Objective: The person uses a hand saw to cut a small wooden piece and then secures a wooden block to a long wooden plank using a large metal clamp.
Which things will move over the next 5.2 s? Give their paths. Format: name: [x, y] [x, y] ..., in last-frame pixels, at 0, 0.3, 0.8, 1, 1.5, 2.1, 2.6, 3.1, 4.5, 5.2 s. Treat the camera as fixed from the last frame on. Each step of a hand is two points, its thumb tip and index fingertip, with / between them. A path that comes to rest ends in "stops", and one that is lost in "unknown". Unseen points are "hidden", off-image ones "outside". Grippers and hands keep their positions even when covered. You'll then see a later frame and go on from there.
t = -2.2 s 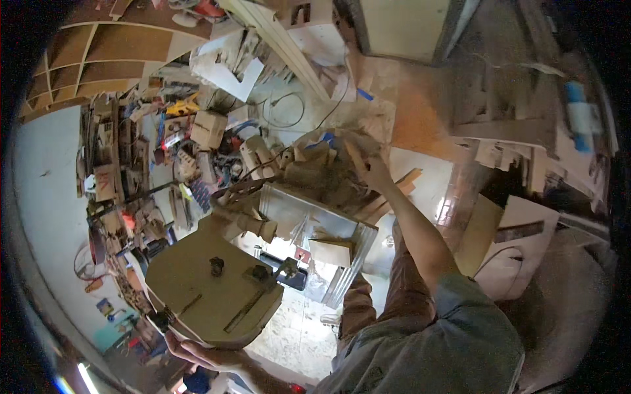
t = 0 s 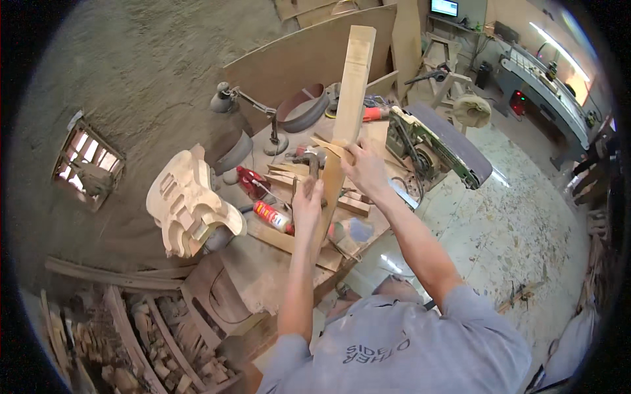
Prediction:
small tapered wooden block: [332, 149] [334, 151] [334, 155] [327, 156] [319, 166] [313, 174] [323, 177] [330, 174] [320, 175] [333, 155]
large rusty metal C-clamp: [312, 163] [312, 163] [312, 163] [312, 163] [312, 163] [312, 163] [312, 163] [310, 164] [362, 157] [392, 133]
left hand: [315, 184]/[309, 179] [334, 156]/[334, 155] [330, 160]/[337, 162] [327, 156]/[341, 160] [319, 166]/[328, 171] [315, 173]/[320, 176] [324, 174]/[322, 176] [333, 173]/[328, 174] [319, 174]/[318, 179] [333, 157]/[339, 161]
right hand: [345, 162]/[348, 150] [344, 163]/[347, 150] [350, 165]/[357, 160] [350, 168]/[353, 164] [392, 201]/[393, 206] [378, 192]/[379, 195] [365, 186]/[363, 184] [315, 197]/[306, 190] [358, 153]/[356, 154] [394, 142]/[396, 151]

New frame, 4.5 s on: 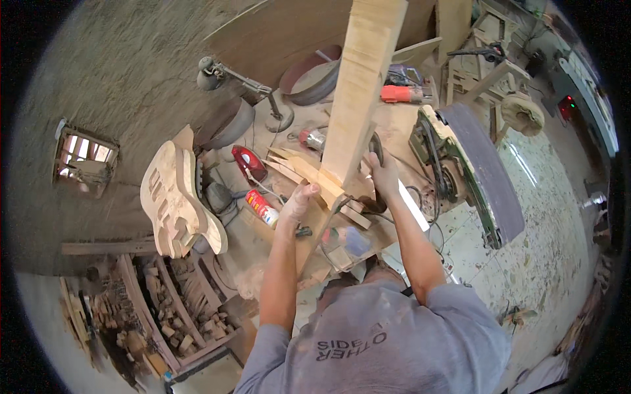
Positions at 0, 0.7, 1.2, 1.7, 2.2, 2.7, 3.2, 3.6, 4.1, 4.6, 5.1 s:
small tapered wooden block: [317, 179] [335, 159] [349, 177] [343, 176] [343, 176] [333, 166] [329, 166] [327, 168] [328, 170] [336, 164] [347, 161]
large rusty metal C-clamp: [376, 158] [395, 198] [316, 209] [303, 205] [311, 200] [405, 249] [376, 228] [379, 225] [380, 235] [361, 257] [401, 302]
left hand: [312, 186]/[318, 177] [333, 167]/[344, 163] [341, 172]/[357, 173] [325, 166]/[351, 170] [329, 171]/[351, 173] [328, 172]/[346, 171] [325, 172]/[340, 172] [322, 175]/[338, 175] [325, 176]/[337, 174] [335, 172]/[344, 167] [342, 169]/[358, 164]
right hand: [371, 153]/[370, 151] [406, 203]/[408, 204] [348, 207]/[361, 199] [336, 198]/[350, 190] [343, 198]/[352, 187] [420, 229]/[410, 236] [419, 216]/[403, 211] [410, 220]/[398, 230] [422, 205]/[421, 198] [404, 250]/[409, 245] [433, 313]/[439, 311]

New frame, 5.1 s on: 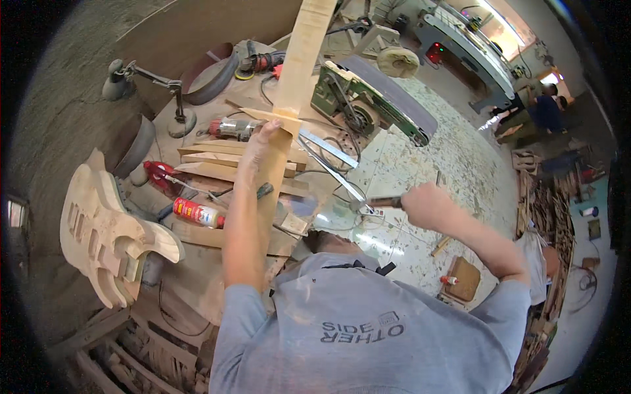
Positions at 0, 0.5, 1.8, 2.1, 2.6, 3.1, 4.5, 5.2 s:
small tapered wooden block: [274, 118] [275, 117] [271, 120] [279, 118] [275, 116] [276, 115] [264, 129] [260, 129]
large rusty metal C-clamp: [386, 203] [398, 230] [398, 229] [433, 198] [391, 215] [379, 241] [345, 162] [346, 146]
left hand: [276, 121]/[281, 122] [278, 119]/[277, 119] [270, 121]/[276, 122] [281, 120]/[283, 118] [277, 118]/[286, 119] [279, 118]/[283, 118] [265, 133]/[266, 133] [262, 133]/[270, 134]
right hand: [413, 204]/[416, 201] [431, 229]/[438, 229] [441, 247]/[448, 249] [449, 227]/[459, 224] [430, 231]/[439, 230] [418, 222]/[428, 224] [354, 146]/[343, 142] [351, 159]/[353, 146]

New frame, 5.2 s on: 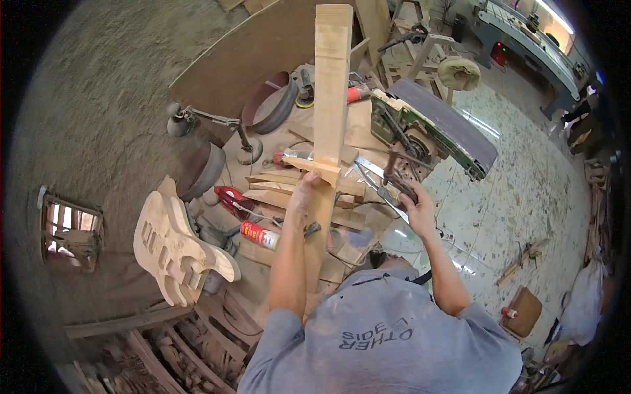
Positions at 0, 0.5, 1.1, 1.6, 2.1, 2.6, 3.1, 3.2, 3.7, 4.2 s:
small tapered wooden block: [314, 166] [321, 159] [310, 156] [308, 154] [319, 156] [325, 157] [316, 157] hidden hidden hidden
large rusty metal C-clamp: [398, 182] [366, 163] [333, 175] [328, 173] [330, 167] [327, 169] [320, 178] [315, 178] [296, 176] [316, 188]
left hand: [314, 172]/[326, 170] [321, 162]/[331, 159] [318, 166]/[333, 158] [320, 164]/[335, 156] [323, 159]/[338, 154] [325, 155]/[340, 155] [333, 157]/[341, 153] [330, 157]/[339, 151] [325, 159]/[327, 147] [334, 156]/[345, 151]
right hand: [403, 196]/[405, 183] [378, 176]/[365, 160] [358, 180]/[337, 169] [339, 184]/[324, 171] [335, 178]/[318, 162] [336, 178]/[329, 165] [332, 187]/[314, 173] [331, 188]/[313, 175] [307, 184]/[289, 172] [313, 200]/[293, 188]

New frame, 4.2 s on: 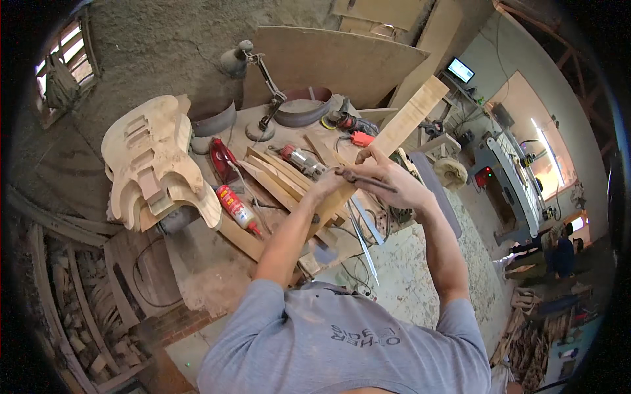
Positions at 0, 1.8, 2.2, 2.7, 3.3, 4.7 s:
right hand: [355, 187]/[342, 170] [363, 184]/[362, 170] [362, 181]/[360, 165] [365, 180]/[355, 160] stops

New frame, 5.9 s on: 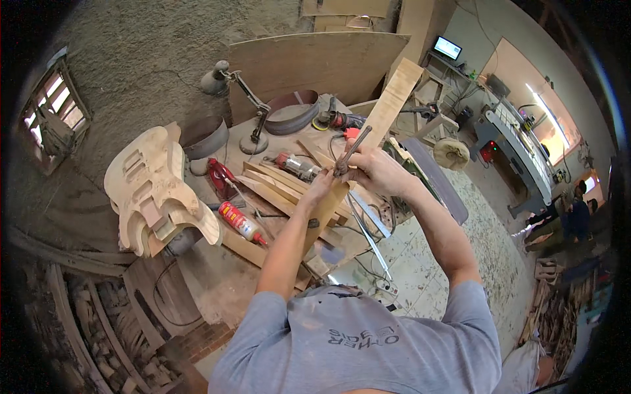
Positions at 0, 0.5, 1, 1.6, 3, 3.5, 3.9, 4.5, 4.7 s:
large rusty metal C-clamp: [348, 172] [348, 171] [329, 170] [353, 175] [352, 189] [344, 194] [350, 186] stops
left hand: [333, 167]/[342, 167] [335, 168]/[341, 169] [318, 160]/[325, 138] [333, 189]/[363, 184] [300, 206]/[318, 172] [258, 207]/[273, 195] [283, 166]/[297, 175] [329, 178]/[312, 166] [334, 181]/[319, 169]
right hand: [352, 176]/[339, 165] [346, 176]/[343, 167] [342, 178]/[333, 162] [357, 195]/[353, 167] [346, 203]/[361, 194] stops

